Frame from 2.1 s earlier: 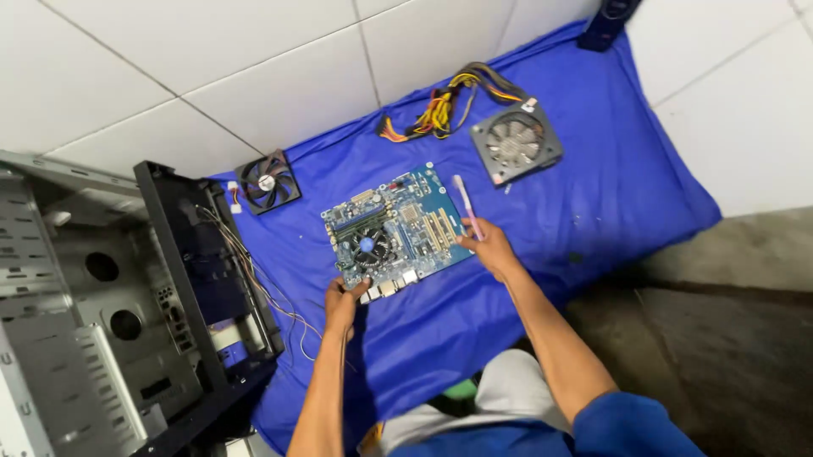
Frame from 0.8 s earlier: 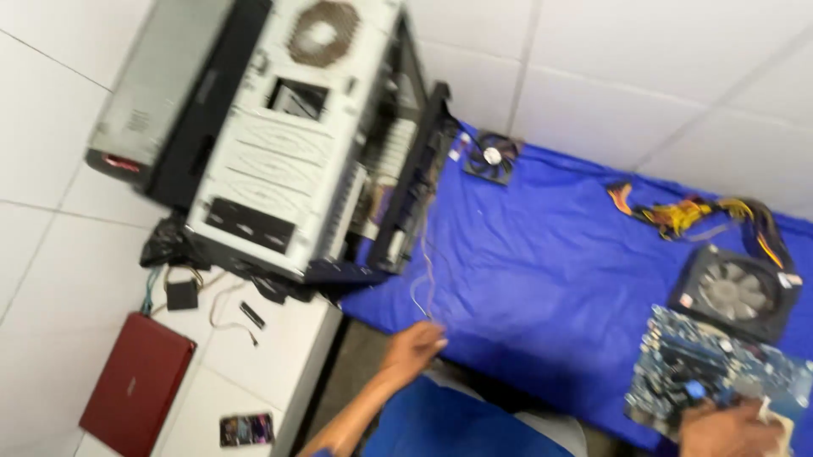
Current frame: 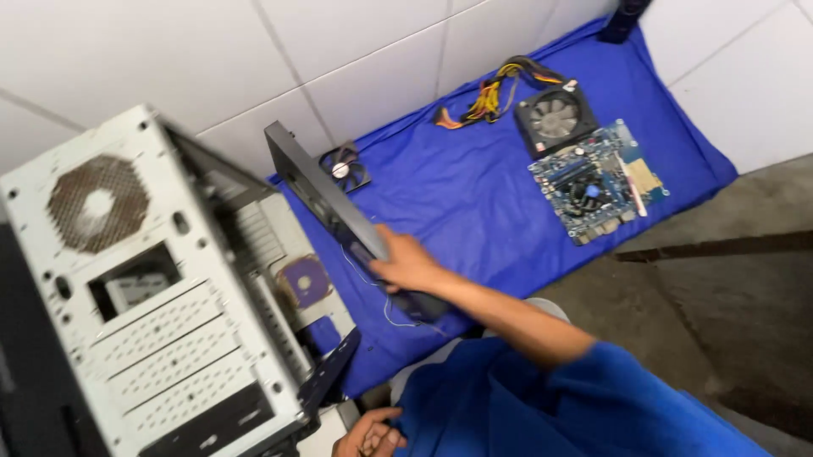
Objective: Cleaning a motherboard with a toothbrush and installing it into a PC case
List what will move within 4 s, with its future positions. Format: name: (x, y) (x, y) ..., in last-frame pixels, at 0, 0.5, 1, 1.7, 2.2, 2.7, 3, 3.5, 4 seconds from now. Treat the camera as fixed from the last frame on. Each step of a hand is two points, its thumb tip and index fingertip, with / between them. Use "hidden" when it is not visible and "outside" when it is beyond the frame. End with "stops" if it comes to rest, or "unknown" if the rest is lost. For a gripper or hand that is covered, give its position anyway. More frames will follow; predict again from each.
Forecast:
black front panel with wires: (349, 222) (672, 93) (661, 122) stops
open grey metal PC case: (178, 292) (178, 292) (178, 292) (178, 292) (356, 187) (310, 261) (376, 246) (467, 230) (466, 219)
left hand: (395, 435)/(395, 414) (474, 354)/(467, 328) (646, 193)/(633, 172) (526, 55)/outside (305, 154)/(258, 148) (174, 328)/(168, 330) (223, 327)/(224, 321) (364, 314)/(369, 307) (391, 290)/(387, 285)
right hand: (378, 268)/(369, 233) (769, 179)/(773, 133) (665, 166)/(659, 142) (563, 236)/(568, 218) (435, 237)/(443, 223) (445, 234)/(451, 231) (510, 194)/(519, 193) (576, 191)/(586, 188) (565, 179)/(574, 175)

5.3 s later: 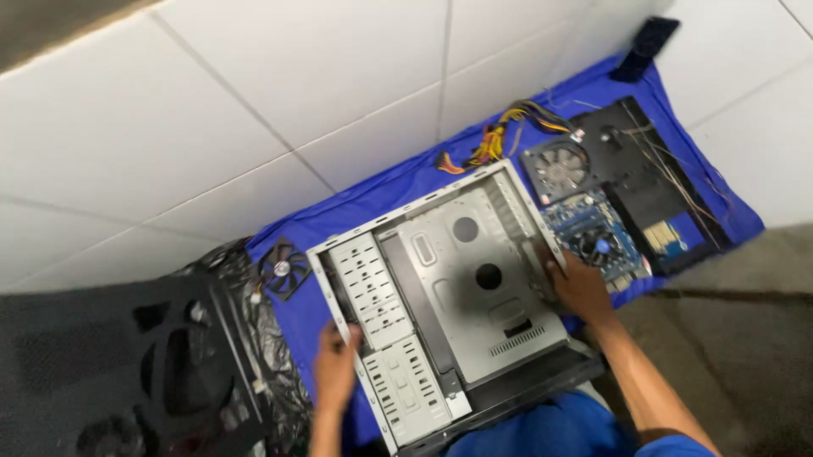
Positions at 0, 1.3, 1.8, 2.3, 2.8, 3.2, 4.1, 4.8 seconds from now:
blue motherboard with CPU fan: (607, 239) (607, 239) (607, 239) (607, 239) (607, 239) (607, 239) (607, 239) (621, 254)
open grey metal PC case: (451, 305) (460, 299) (434, 301) (431, 312) (417, 308) (412, 309) (422, 304) (418, 296)
left hand: (358, 334)/(336, 323) (361, 357)/(340, 344) (343, 342)/(334, 339) (346, 362)/(336, 355) (339, 359)/(317, 365) (340, 381)/(334, 396) (347, 381)/(334, 393) (579, 327)/(559, 297)
right hand: (553, 267)/(560, 257) (555, 256)/(565, 251) (528, 267)/(536, 254) (545, 299)/(541, 287) (528, 218)/(523, 200) (494, 188)/(493, 172) (527, 280)/(525, 252) (655, 287)/(688, 297)

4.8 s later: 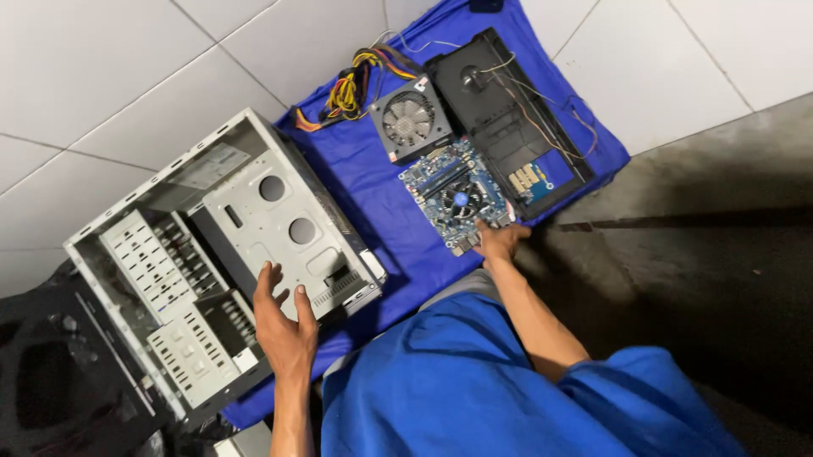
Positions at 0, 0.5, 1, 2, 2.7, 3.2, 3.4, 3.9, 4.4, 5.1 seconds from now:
blue motherboard with CPU fan: (467, 190) (459, 194) (419, 204) (255, 295) (261, 252) (276, 246) (280, 248) (278, 247) (281, 246) (273, 247)
pink and white toothbrush: (509, 207) (494, 189) (475, 207) (505, 230) stops
left hand: (301, 290)/(265, 265) (356, 286)/(351, 260) (344, 299)/(344, 273) (178, 383)/(187, 364) (211, 311)/(207, 320) (264, 293)/(248, 302) (262, 292)/(249, 301) (260, 281)/(237, 286) (253, 287)/(235, 287) (246, 275)/(221, 268)
right hand: (479, 223)/(512, 228) (457, 213)/(475, 213) (476, 231)/(467, 228) (301, 331)/(286, 297) (306, 253)/(305, 227) (305, 245)/(297, 218) (303, 263)/(297, 242) (296, 285)/(315, 281) (295, 294)/(305, 293) (301, 292)/(312, 291)

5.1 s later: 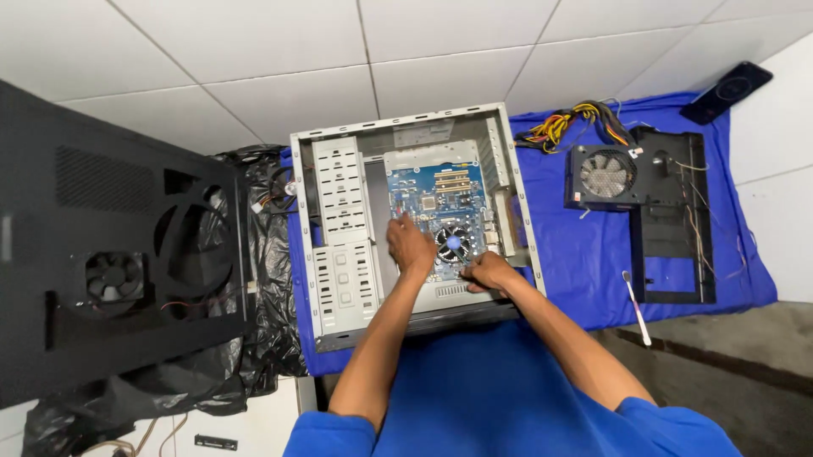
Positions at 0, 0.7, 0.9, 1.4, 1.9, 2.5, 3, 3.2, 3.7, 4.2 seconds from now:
left hand: (426, 233)/(406, 217) (436, 257)/(448, 218) (436, 255)/(443, 215) (438, 247)/(449, 211) stops
right hand: (463, 272)/(468, 276) (484, 295)/(499, 290) (483, 297)/(499, 291) (483, 296)/(496, 290) stops

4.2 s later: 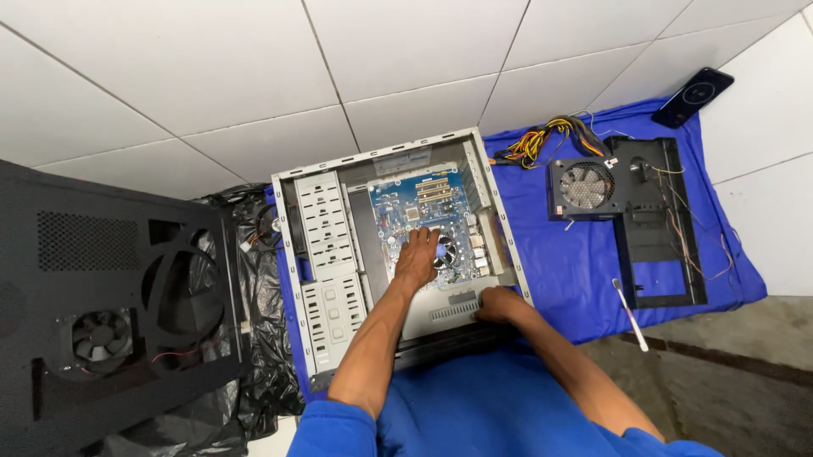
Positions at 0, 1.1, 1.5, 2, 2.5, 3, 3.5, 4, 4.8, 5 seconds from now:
pink and white toothbrush: (630, 315) (630, 315) (637, 311) (636, 320) (625, 312) (617, 306) stops
power supply with coloured cables: (583, 188) (583, 188) (583, 188) (583, 188) (580, 179) (536, 178) stops
red and white screwdriver: hidden hidden hidden hidden hidden (604, 185) (584, 225) outside (524, 230) (494, 257)
left hand: (428, 270)/(436, 232) (398, 280)/(394, 280) (390, 281)/(392, 276) (394, 279)/(392, 274) (397, 277)/(391, 269) (399, 276)/(391, 270) (396, 278)/(390, 269) (398, 276)/(389, 270) (396, 277)/(390, 273) (394, 281)/(391, 276)
right hand: (473, 317)/(486, 313) (614, 336)/(615, 332) (637, 333)/(648, 323) (602, 285)/(599, 276) (592, 199)/(621, 198) (574, 201)/(585, 190) (570, 234)/(587, 232) (760, 209)/(682, 170) (519, 235)/(534, 216) (489, 268)/(494, 240)

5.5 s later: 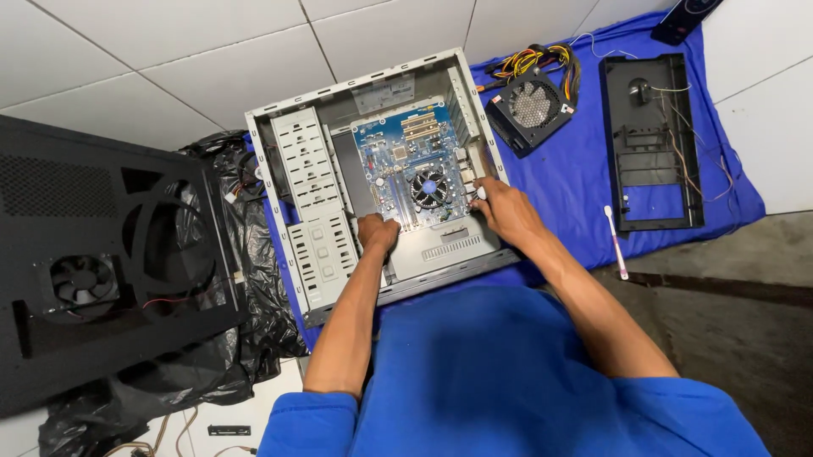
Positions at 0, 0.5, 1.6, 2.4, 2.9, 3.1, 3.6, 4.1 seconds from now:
red and white screwdriver: (479, 197) (474, 191) (464, 197) (462, 192) stops

